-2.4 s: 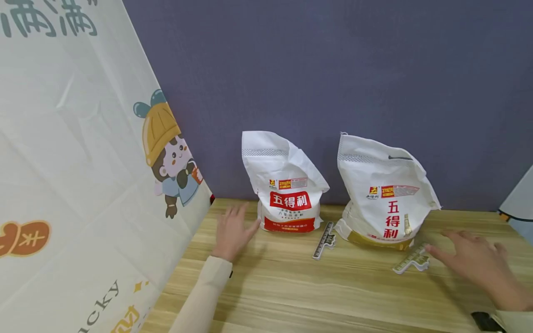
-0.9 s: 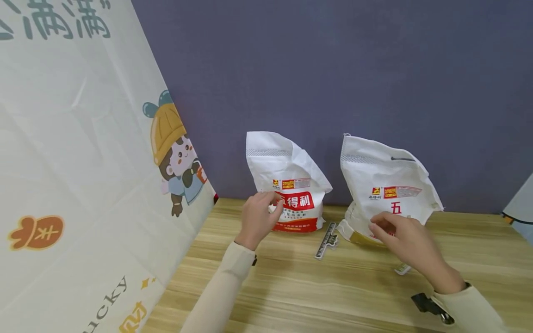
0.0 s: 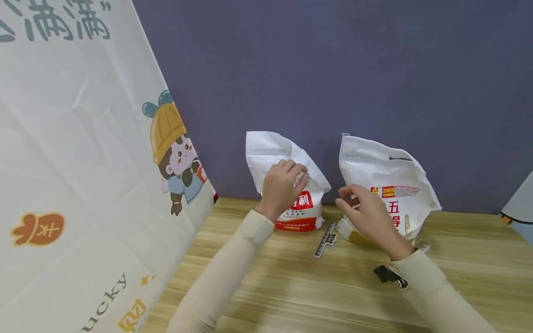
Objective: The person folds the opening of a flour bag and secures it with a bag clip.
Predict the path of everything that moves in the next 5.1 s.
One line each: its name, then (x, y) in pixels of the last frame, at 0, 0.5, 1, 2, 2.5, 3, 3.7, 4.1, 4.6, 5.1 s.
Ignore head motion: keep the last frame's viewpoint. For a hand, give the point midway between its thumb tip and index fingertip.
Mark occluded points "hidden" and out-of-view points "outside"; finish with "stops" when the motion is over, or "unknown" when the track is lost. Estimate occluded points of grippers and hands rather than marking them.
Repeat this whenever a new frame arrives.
left hand: (308, 173) (308, 160) (313, 154) (308, 155) (305, 152) (304, 150) stops
right hand: (342, 198) (334, 184) (325, 175) (321, 178) (323, 180) (327, 183) stops

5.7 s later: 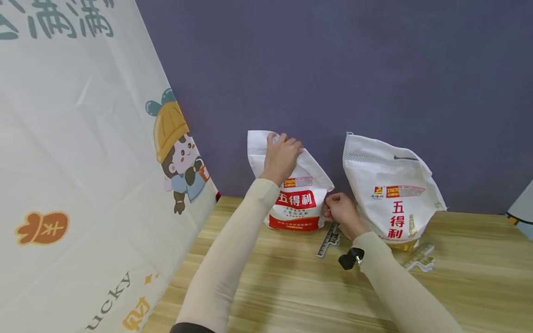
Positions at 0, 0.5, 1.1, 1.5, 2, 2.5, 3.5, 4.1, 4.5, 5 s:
long bag clip: (328, 240) (328, 240) (328, 239) (328, 240) (326, 238) (328, 243) (325, 237) (327, 226) (327, 218) (322, 208)
right hand: (332, 201) (334, 232) (339, 242) (338, 241) (336, 239) (335, 239) (333, 235) (335, 225) (335, 218) (333, 206)

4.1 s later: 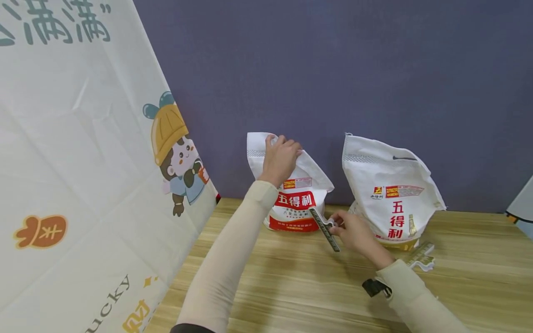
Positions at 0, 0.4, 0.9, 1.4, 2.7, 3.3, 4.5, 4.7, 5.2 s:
long bag clip: (325, 229) (325, 222) (321, 211) (322, 198) (321, 173) (319, 170) stops
right hand: (334, 228) (334, 221) (332, 209) (334, 196) (335, 168) (334, 165) (332, 163) stops

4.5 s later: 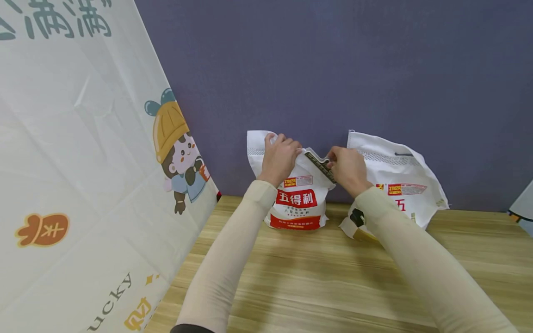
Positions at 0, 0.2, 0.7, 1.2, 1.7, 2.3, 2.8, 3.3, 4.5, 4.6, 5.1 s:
left hand: (304, 148) (304, 148) (303, 148) (302, 148) (303, 148) (303, 147) (303, 148) (303, 148) (311, 149) (313, 149) (329, 159)
right hand: (335, 160) (334, 161) (332, 162) (329, 163) (328, 163) (328, 163) (326, 163) (326, 165) (335, 180) (337, 184) (346, 194)

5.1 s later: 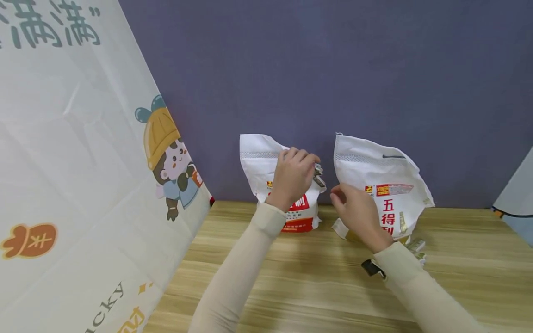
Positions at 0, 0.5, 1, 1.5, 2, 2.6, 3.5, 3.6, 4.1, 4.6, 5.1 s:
left hand: (318, 161) (331, 170) (349, 179) (370, 183) (398, 178) (417, 172) (420, 165) (420, 165) (426, 167) (422, 166) (415, 164)
right hand: (336, 194) (345, 203) (363, 203) (389, 202) (413, 195) (429, 191) (446, 192) (445, 193) (437, 194) stops

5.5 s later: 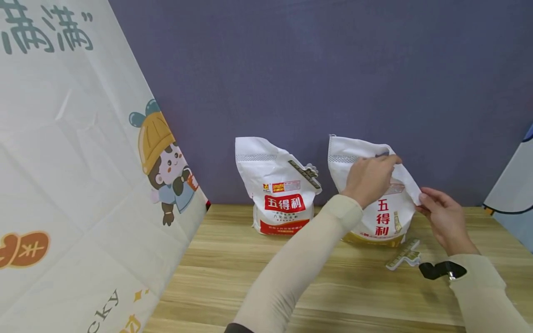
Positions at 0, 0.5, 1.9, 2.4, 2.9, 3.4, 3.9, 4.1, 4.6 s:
right hand: (425, 192) (423, 193) (416, 180) (413, 177) (413, 179) (417, 187) (421, 192) (422, 194) (425, 198)

